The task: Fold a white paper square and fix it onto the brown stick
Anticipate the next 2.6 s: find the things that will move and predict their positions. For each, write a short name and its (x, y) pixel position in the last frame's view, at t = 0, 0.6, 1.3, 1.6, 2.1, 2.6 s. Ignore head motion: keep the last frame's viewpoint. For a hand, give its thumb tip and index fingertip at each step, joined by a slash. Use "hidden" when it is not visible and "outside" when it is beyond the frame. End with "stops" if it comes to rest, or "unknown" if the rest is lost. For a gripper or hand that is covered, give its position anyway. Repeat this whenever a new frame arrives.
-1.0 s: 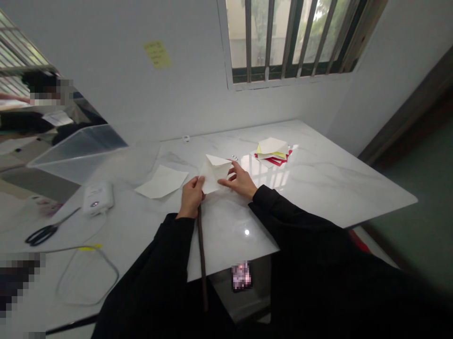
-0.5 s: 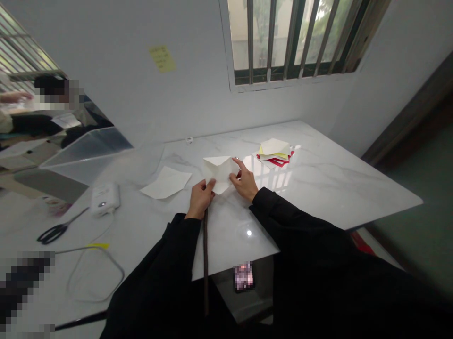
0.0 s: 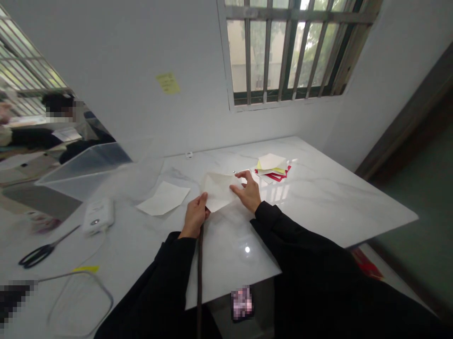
creased white paper square: (219, 190) (223, 193) (224, 198) (225, 202) (255, 176) (270, 166)
long brown stick: (200, 273) (187, 265) (190, 278) (191, 279) (193, 275) (193, 261)
left hand: (210, 191)/(209, 203) (214, 196)/(210, 207) (209, 200)/(209, 212) (208, 199)/(209, 214) (207, 197)/(215, 205) (211, 198)/(216, 203)
right hand: (232, 186)/(238, 178) (231, 189)/(228, 184) (238, 190)/(238, 182) (234, 194)/(233, 195) (257, 172)/(257, 174) (263, 179)/(263, 171)

